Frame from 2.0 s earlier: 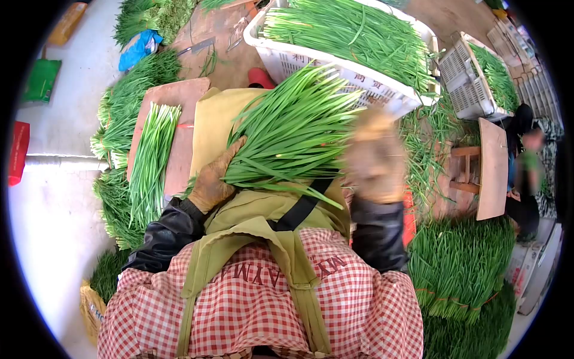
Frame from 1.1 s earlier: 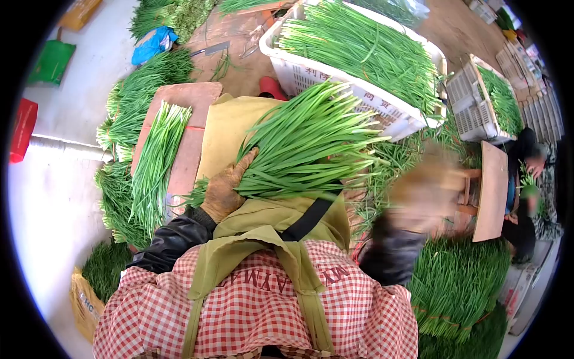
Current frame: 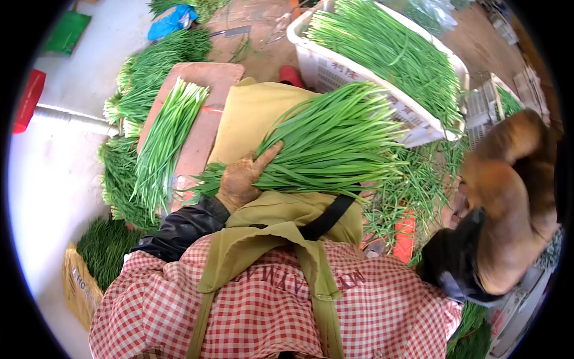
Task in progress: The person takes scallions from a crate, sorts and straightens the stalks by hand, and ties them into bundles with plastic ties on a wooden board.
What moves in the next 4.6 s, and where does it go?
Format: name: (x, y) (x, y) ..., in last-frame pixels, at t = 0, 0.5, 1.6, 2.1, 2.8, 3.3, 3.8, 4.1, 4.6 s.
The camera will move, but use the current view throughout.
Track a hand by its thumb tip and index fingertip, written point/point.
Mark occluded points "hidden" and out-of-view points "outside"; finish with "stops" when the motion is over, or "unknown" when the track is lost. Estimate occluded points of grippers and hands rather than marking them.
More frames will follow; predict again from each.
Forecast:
large bunch of green scallions: (323, 148) (326, 143) (353, 151) (332, 167) (310, 172) (313, 132) (314, 133) (309, 137) (313, 140)
left hand: (275, 187)/(279, 143) (260, 183)/(272, 145) (303, 131)/(351, 112) (263, 193)/(267, 201) (250, 223)/(260, 225) (248, 180)/(265, 183) (249, 183)/(265, 191) (243, 191)/(253, 196) (247, 189)/(258, 191)
right hand: (450, 166)/(467, 97) (427, 189)/(423, 146) (413, 159)/(412, 161) (487, 208)/(503, 196) (398, 190)/(407, 185) (501, 205)/(499, 213) (396, 172)/(395, 165) (396, 152)/(386, 155) (399, 186)/(381, 192)

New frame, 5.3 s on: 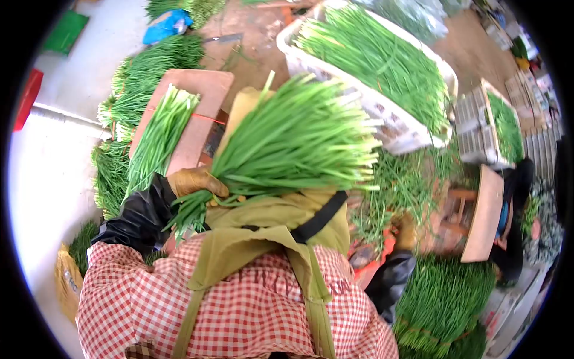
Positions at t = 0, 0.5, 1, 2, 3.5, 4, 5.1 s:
large bunch of green scallions: (287, 145) (332, 140) (313, 169) (330, 173) (319, 163) (317, 163) (317, 167)
left hand: (223, 195)/(239, 183) (238, 166)/(280, 128) (225, 194)/(264, 166) (324, 152)/(339, 160) (302, 133)/(328, 133) (307, 144)/(330, 135) (298, 149)/(317, 137)
right hand: (399, 216)/(400, 209) (344, 144)/(337, 133) (373, 155)/(365, 143) (423, 110)/(410, 123) (401, 153)/(399, 149) (375, 153)/(372, 156) (374, 228)/(364, 220)

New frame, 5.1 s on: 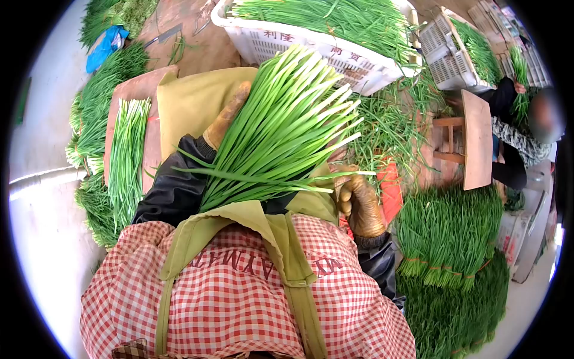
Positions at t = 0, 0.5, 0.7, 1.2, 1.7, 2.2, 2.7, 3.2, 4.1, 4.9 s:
large bunch of green scallions: (274, 130) (273, 131) (274, 130) (269, 136) (282, 133) (279, 137) (287, 138) (283, 137) (277, 140) outside
left hand: (247, 118)/(265, 98) (235, 92)/(262, 89) (242, 87)/(277, 91) (251, 83)/(285, 96) (257, 84)/(291, 96) (283, 71)/(303, 88) (324, 92)/(336, 101) (293, 98)/(303, 107) (291, 93)/(302, 106) outside
right hand: (356, 179)/(345, 172) (370, 169)/(354, 163) (389, 165)/(379, 158) (330, 181)/(324, 185) (386, 171)/(351, 143) (380, 88)/(347, 66) (366, 80)/(343, 69) (423, 98)/(385, 82) (352, 97)/(335, 63) unknown

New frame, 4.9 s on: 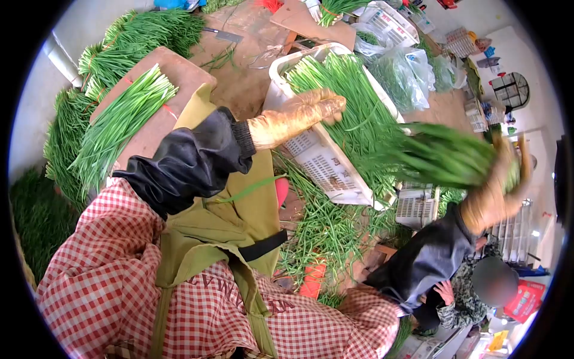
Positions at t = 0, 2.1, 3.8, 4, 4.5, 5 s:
large bunch of green scallions: (444, 157) (353, 131) (343, 123) (355, 125) (362, 134) (259, 129)
left hand: (340, 104)/(344, 108) (315, 175)/(315, 184) (314, 175)/(312, 178) (312, 174)/(311, 180) (317, 162)/(316, 163) (187, 97)/(210, 76)
right hand: (502, 142)/(517, 140) (401, 182)/(401, 176) (376, 90)/(368, 95) (413, 140)/(413, 142) (366, 175)/(369, 157) (321, 280)/(322, 283)

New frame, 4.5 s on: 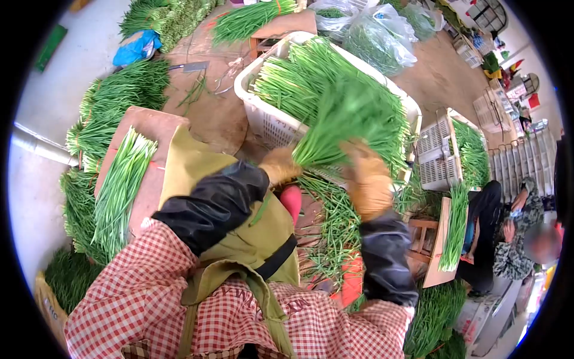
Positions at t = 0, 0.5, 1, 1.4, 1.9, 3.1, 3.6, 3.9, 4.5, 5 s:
large bunch of green scallions: (341, 121) (230, 158) (214, 198) (193, 229) (179, 232) (129, 184) (132, 189) (118, 200) (124, 196) (124, 196)
red plastic tie: (158, 167) (158, 167) (158, 167) (158, 167) (158, 167) (158, 167) (148, 202) (112, 168) (130, 166) (133, 165)
left hand: (303, 165)/(304, 165) (157, 160)/(164, 136) (143, 212)/(144, 188) (122, 216)/(143, 207) (129, 232)/(110, 207) (122, 168)/(108, 144) (119, 170)/(108, 153) (121, 174)/(107, 158) (107, 166)/(113, 159) (113, 150)/(114, 156)
right hand: (352, 167)/(349, 148) (353, 269)/(354, 271) (337, 251)/(339, 251) (156, 138)/(165, 96) (171, 222)/(162, 250) (150, 169)/(142, 165) (147, 197)/(145, 194) (105, 171)/(106, 170) (112, 154)/(112, 151) (113, 151)/(115, 146)

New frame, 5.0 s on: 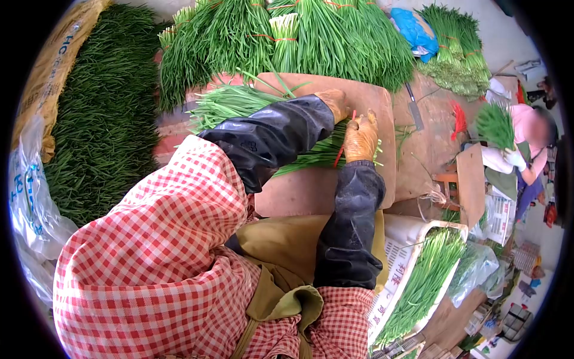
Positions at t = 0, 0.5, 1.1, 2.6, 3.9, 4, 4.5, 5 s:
large bunch of green scallions: (291, 139) (291, 139) (291, 139) (291, 139) (294, 131) (295, 133) (299, 160) (297, 138)
red plastic tie: (341, 153) (340, 156) (339, 159) (343, 150) hidden hidden (343, 165) (347, 150)
left hand: (349, 111)/(338, 106) (349, 91)/(339, 110) (331, 102)/(330, 101) (345, 117)/(345, 113) (347, 144)/(344, 135) (353, 145)/(350, 137) (357, 147)/(358, 136) (332, 166)/(337, 133)
right hand: (354, 121)/(358, 118) (356, 127)/(365, 114) (357, 127)/(364, 115) (346, 122)/(351, 122) (346, 138)/(343, 132) (347, 149)/(338, 148) (349, 184)/(339, 191) (342, 156)/(334, 167)

